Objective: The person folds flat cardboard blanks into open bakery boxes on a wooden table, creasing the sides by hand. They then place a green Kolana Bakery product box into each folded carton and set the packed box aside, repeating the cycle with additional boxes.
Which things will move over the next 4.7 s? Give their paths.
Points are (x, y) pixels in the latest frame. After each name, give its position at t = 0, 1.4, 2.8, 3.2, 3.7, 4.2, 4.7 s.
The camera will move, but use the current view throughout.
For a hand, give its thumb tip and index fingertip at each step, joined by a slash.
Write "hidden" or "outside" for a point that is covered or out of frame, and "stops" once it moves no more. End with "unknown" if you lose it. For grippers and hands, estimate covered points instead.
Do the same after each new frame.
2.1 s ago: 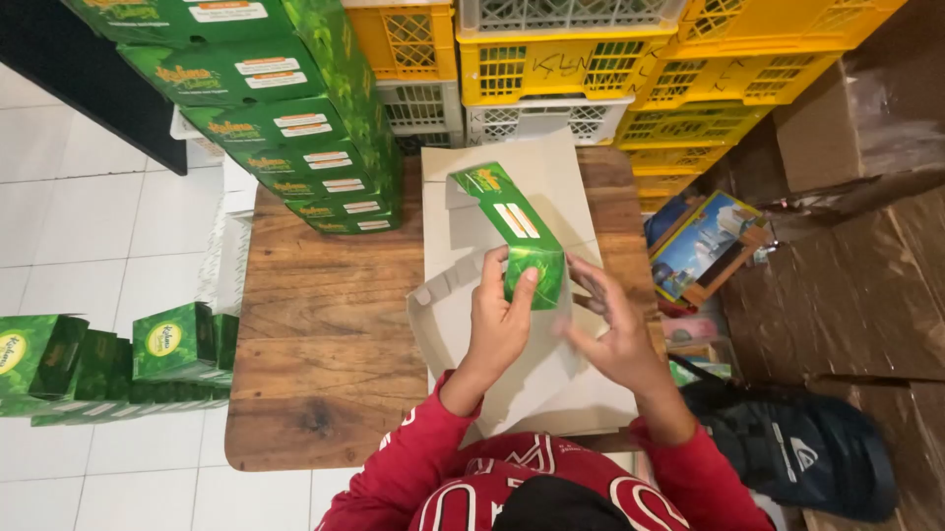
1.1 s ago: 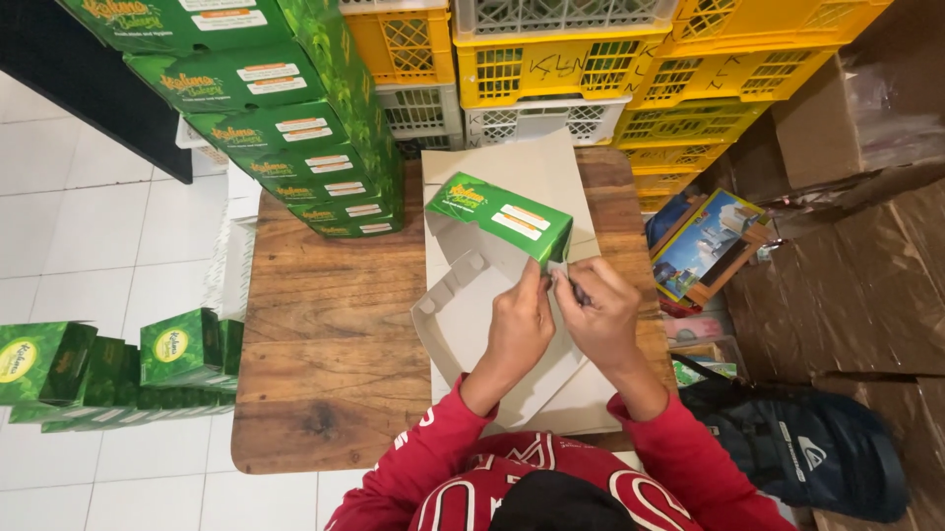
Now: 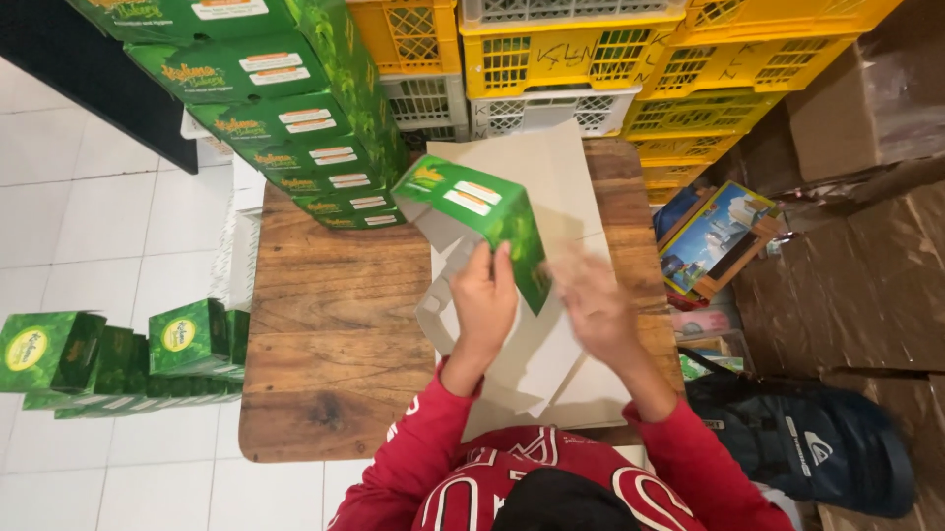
green Kaluna Bakery cardboard box: (484, 263) (472, 313) (487, 278) (493, 280) (486, 292) (481, 287) (478, 281)
left hand: (505, 246)/(505, 256) (532, 319)/(530, 298) (507, 275)/(510, 249) (563, 321)/(576, 306) (548, 297)/(555, 287) (544, 291)/(548, 283) (542, 294)/(544, 273)
right hand: (557, 303)/(531, 278) (565, 287)/(562, 291) (554, 331)/(571, 288) (569, 313)/(582, 294) (567, 310)/(572, 307) (553, 310)/(553, 298) (551, 301)/(558, 272)

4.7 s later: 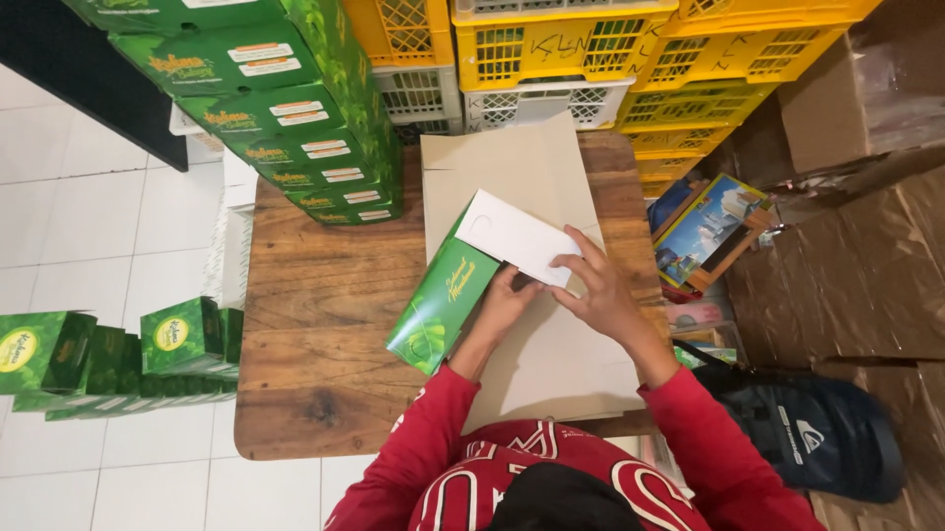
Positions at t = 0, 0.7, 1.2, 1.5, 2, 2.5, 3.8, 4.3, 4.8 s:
green Kaluna Bakery cardboard box: (475, 271) (516, 249) (519, 248) (517, 287) (513, 293) (511, 298) (341, 259) stops
foldable green and white bakery box blank: (520, 270) (520, 270) (520, 270) (520, 270) (520, 270) (520, 270) (520, 270) (512, 274) (488, 272)
left hand: (540, 284)/(542, 263) (548, 312)/(554, 294) (455, 277)/(438, 213) (420, 295)/(458, 258) (478, 300)/(450, 279) (468, 310)/(450, 290) (310, 255)/(279, 253) (409, 275)/(395, 250) (472, 175)/(449, 205)
right hand: (550, 292)/(557, 262) (570, 306)/(574, 298) (571, 238)/(579, 202) (580, 293)/(564, 240) (565, 294)/(569, 265) (564, 292)/(562, 269) (589, 232)/(622, 209) (567, 206)/(582, 203) (571, 255)/(559, 241)

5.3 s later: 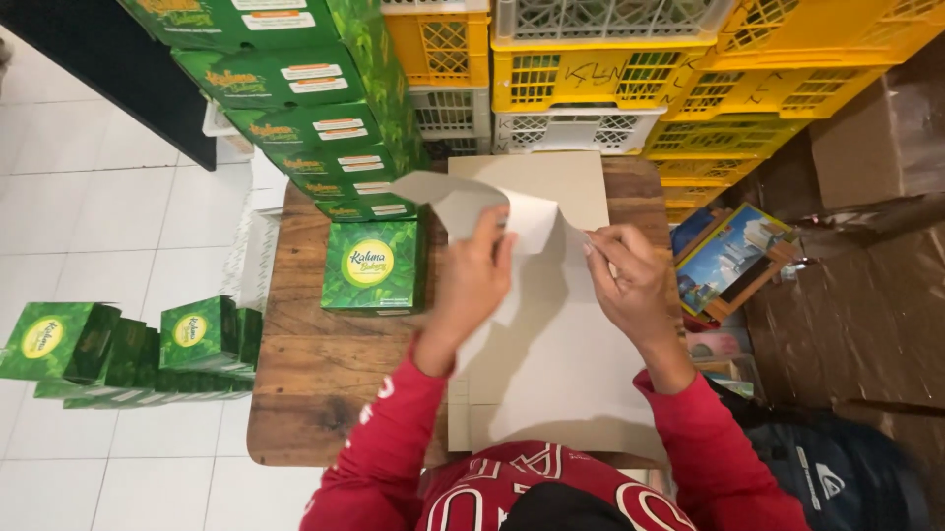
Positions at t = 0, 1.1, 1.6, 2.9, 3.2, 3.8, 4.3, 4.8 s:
left hand: (513, 234)/(508, 209) (554, 258)/(543, 252) (552, 255)/(542, 246) (529, 236)/(536, 220) (545, 247)/(551, 233) (549, 237)/(556, 237) (549, 217)/(551, 209) (555, 222)/(543, 231)
right hand: (587, 242)/(582, 231) (566, 234)/(577, 232) (558, 242)/(569, 238) (548, 322)/(564, 252) (546, 308)/(563, 231) (540, 298)/(559, 216) (542, 287)/(563, 201) (553, 281)/(554, 219)

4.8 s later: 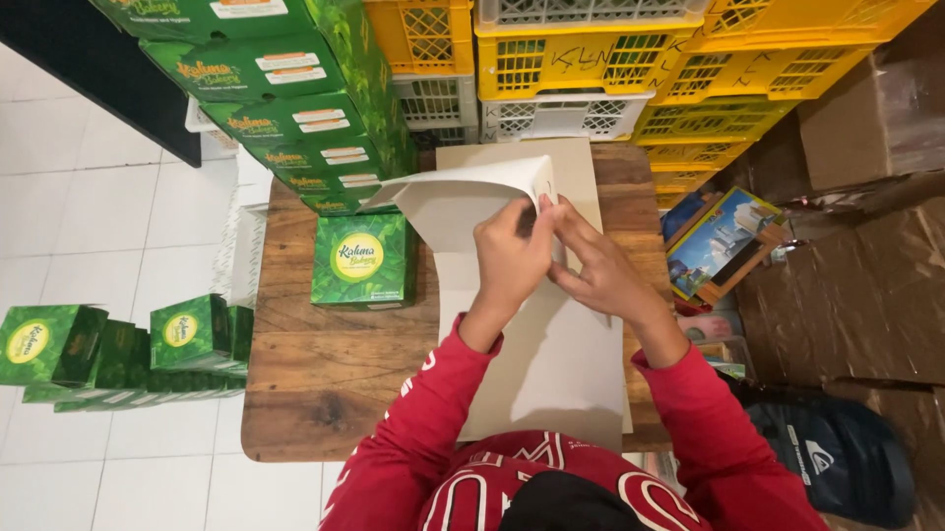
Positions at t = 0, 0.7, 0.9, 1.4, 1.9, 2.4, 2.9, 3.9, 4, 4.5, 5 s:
foldable green and white bakery box blank: (514, 286) (510, 264) (528, 251) (524, 269) (520, 272) (519, 271) (521, 276) (521, 274) (519, 268) (529, 263) (537, 236)
left hand: (550, 207)/(537, 217) (624, 309)/(582, 268) (588, 279)/(576, 279) (552, 227)/(568, 229) (542, 225)/(559, 235) (549, 240)/(560, 234) (558, 248)/(559, 234) (532, 203)/(548, 204) (522, 194)/(542, 192) (653, 342)/(612, 305) (589, 294)/(592, 299)
right hand: (549, 267)/(548, 204) (595, 228)/(596, 234) (621, 207)/(613, 205) (588, 227)/(586, 220) (567, 238)/(570, 232) (568, 244)/(563, 238) (571, 241)/(573, 236) (581, 248)/(575, 209) (571, 305)/(588, 255) (615, 263)/(625, 267) (649, 259)/(647, 255)

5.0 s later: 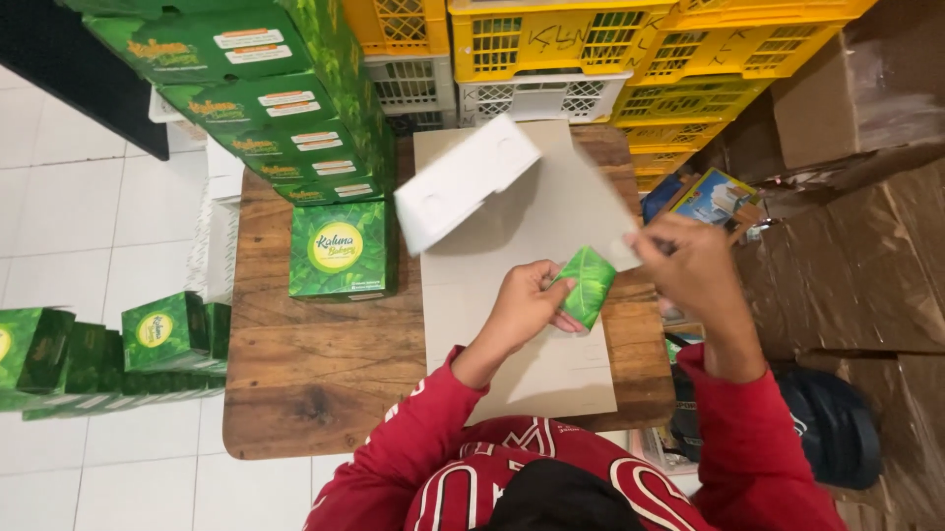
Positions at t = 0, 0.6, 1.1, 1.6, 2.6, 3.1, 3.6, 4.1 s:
foldable green and white bakery box blank: (520, 224) (510, 207) (508, 208) (493, 219) (544, 274) (539, 267) (535, 264) (530, 259)
left hand: (573, 280)/(576, 286) (579, 265)/(585, 272) (569, 288)/(587, 273) (577, 278)/(584, 261) (591, 286)/(588, 268) (561, 258)/(559, 229) (570, 270)/(565, 244) (565, 264)/(557, 230)
right hand: (631, 243)/(629, 240) (600, 277)/(601, 274) (596, 274)/(598, 269) (582, 293)/(592, 268) (586, 228)/(606, 179) (611, 273)/(615, 264) (586, 265)/(593, 270) (578, 253)/(586, 254)

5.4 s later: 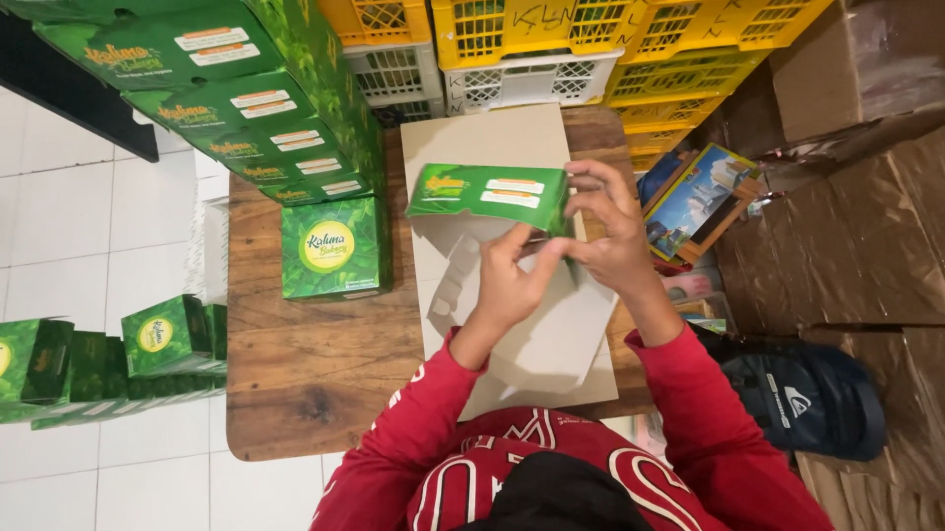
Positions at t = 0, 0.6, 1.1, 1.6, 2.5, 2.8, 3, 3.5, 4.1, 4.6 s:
foldable green and white bakery box blank: (509, 258) (486, 246) (489, 256) (494, 273) (482, 269) (484, 281) (477, 269) (476, 249) (478, 270) (472, 268)
left hand: (556, 238)/(560, 224) (484, 213)/(464, 191) (524, 247)/(522, 242) (534, 275)/(543, 247) (522, 268)/(514, 242) (534, 270)/(527, 245) (540, 263)/(533, 244) (512, 245)/(517, 234) (535, 269)/(547, 273) (535, 270)/(548, 272)
right hand: (543, 244)/(569, 212) (570, 279)/(572, 247) (601, 261)/(606, 258) (580, 248)/(581, 244) (563, 237)/(564, 231) (553, 237)/(550, 232) (539, 239)/(540, 228) (552, 293)/(571, 264) (566, 274)/(564, 269) (556, 281)/(556, 277)

